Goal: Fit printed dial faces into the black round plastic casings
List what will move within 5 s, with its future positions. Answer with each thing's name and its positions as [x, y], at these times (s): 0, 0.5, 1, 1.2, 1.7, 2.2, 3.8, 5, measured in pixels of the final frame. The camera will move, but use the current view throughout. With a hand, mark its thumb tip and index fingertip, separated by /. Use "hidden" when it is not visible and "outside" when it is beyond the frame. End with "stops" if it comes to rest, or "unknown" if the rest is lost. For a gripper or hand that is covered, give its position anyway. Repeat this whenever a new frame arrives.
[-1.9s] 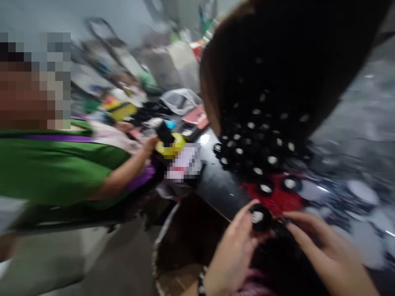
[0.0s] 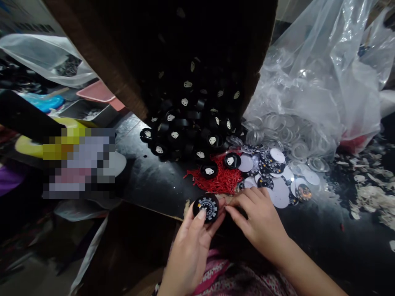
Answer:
black round plastic casing: [207, 209] [223, 203] [223, 211] [225, 209] [226, 207] [233, 214] [137, 257] hidden
black round plastic casing: [209, 171] [209, 171] [209, 171] [209, 171] [209, 171] [209, 171] [209, 171] [221, 209]
printed dial face: [207, 209] [224, 206] [225, 206] [226, 207] [227, 207] [234, 215] hidden hidden
small red pointer needle: [225, 206] [228, 210] hidden hidden hidden [234, 214] hidden hidden
left hand: [202, 207]/[210, 198] [227, 210]/[225, 196] [225, 218]/[225, 202] [225, 216]/[224, 200] [219, 209]/[222, 201] [235, 206]/[237, 202] [151, 251]/[149, 230] [215, 202]/[222, 197]
right hand: [229, 205]/[231, 209] [235, 209]/[233, 215] [234, 214]/[237, 227] [233, 218]/[242, 230] [235, 208]/[232, 213] [283, 146]/[285, 141] [227, 212]/[220, 215] [273, 194]/[271, 183]

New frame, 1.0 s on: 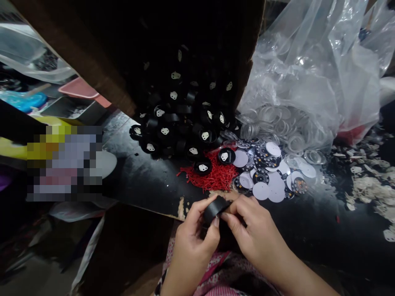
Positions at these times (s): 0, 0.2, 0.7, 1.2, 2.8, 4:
black round plastic casing: [215, 208] [217, 206] [219, 204] [227, 211] [130, 256] hidden
black round plastic casing: [203, 168] [203, 168] [203, 168] [203, 168] [203, 168] [215, 205]
printed dial face: [219, 203] [219, 204] [220, 204] [228, 212] hidden hidden
left hand: [218, 215]/[218, 199] [217, 213]/[217, 197] [212, 206]/[217, 198] [228, 203]/[231, 199] [145, 250]/[143, 229] [208, 199]/[216, 193]
right hand: [227, 212]/[229, 224] [226, 215]/[234, 228] [228, 206]/[225, 210] [279, 139]/[281, 134] [219, 210]/[212, 213] [268, 189]/[266, 177]

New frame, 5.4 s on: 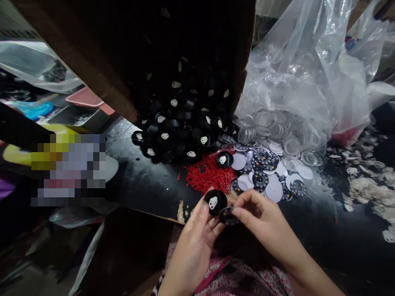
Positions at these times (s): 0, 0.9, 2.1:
black round plastic casing: [215, 202] [216, 223] [200, 205]
printed dial face: [229, 215] hidden [201, 205]
left hand: [208, 200]/[215, 191] [211, 229]/[220, 208] [201, 203]/[201, 196]
right hand: [231, 207]/[235, 210] [236, 210]/[230, 206] [225, 192]/[228, 192]

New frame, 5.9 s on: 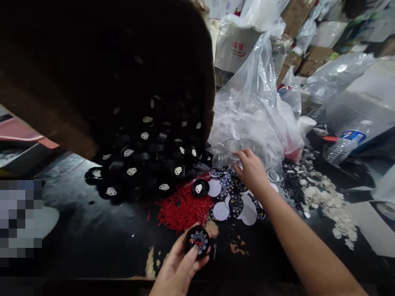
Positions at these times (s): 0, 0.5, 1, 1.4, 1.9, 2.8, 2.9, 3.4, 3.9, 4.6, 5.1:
black round plastic casing: [197, 242] [194, 245] [186, 261] outside hidden hidden hidden hidden hidden hidden hidden
black round plastic casing: [199, 188] [199, 188] [199, 188] [199, 188] [199, 188] [199, 188] [199, 188] [181, 203] [194, 233] [193, 235] [201, 243]
printed dial face: hidden hidden hidden hidden hidden hidden hidden hidden hidden [212, 231] [206, 245]
clear round plastic cover: [236, 158] [194, 242] hidden hidden hidden hidden hidden hidden hidden hidden hidden
left hand: [190, 241]/[192, 231] [184, 236]/[197, 226] [198, 270]/[197, 243] outside [225, 205]/[228, 189] [165, 214]/[160, 199] [181, 210]/[172, 193] [187, 210]/[181, 193] [189, 233]/[186, 222] [177, 233]/[196, 218] [195, 244]/[200, 229]
right hand: [237, 164]/[233, 158] [205, 234]/[191, 224] [188, 241]/[194, 262] outside [235, 212]/[236, 186] [233, 156]/[234, 145] [231, 159]/[231, 147] [207, 224]/[199, 220] [220, 232]/[214, 218] [220, 238]/[213, 228] [213, 236]/[204, 235]

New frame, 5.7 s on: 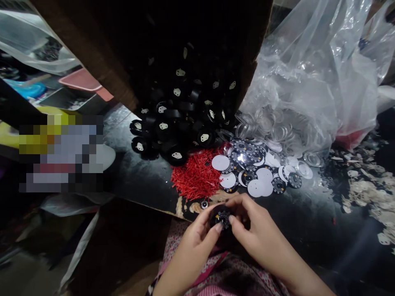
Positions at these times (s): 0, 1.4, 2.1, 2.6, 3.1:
black round plastic casing: [221, 217] [215, 199] [219, 207] [222, 204] [224, 204]
printed dial face: [222, 219] [216, 199] [220, 203] [223, 205] hidden
left hand: [221, 221]/[222, 204] [214, 203]/[212, 189] [222, 213]/[222, 199] [222, 209]/[220, 191] [222, 212]/[220, 197]
right hand: [231, 215]/[226, 207] [226, 208]/[224, 213] [231, 212]/[232, 224] [231, 208]/[226, 208] [235, 207]/[236, 211]

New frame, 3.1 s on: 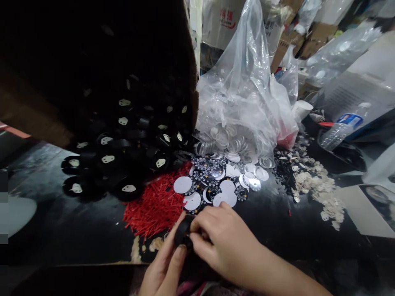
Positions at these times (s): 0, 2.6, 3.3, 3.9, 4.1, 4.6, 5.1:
black round plastic casing: [129, 188] [128, 192] [177, 218] [185, 224] [190, 227] [187, 238] [151, 241]
printed dial face: hidden hidden [196, 222] [189, 225] [192, 229] [189, 239] [151, 241]
left hand: [183, 241]/[182, 224] [136, 193]/[131, 181] [164, 218]/[180, 205] [181, 229]/[185, 212] [184, 231]/[188, 213] [191, 240]/[193, 221] [150, 239]/[154, 224]
right hand: [193, 231]/[194, 236] [224, 208]/[222, 198] [198, 225]/[189, 207] [194, 218]/[193, 220] [197, 219]/[198, 222] [198, 232]/[194, 225] [182, 215]/[183, 217]

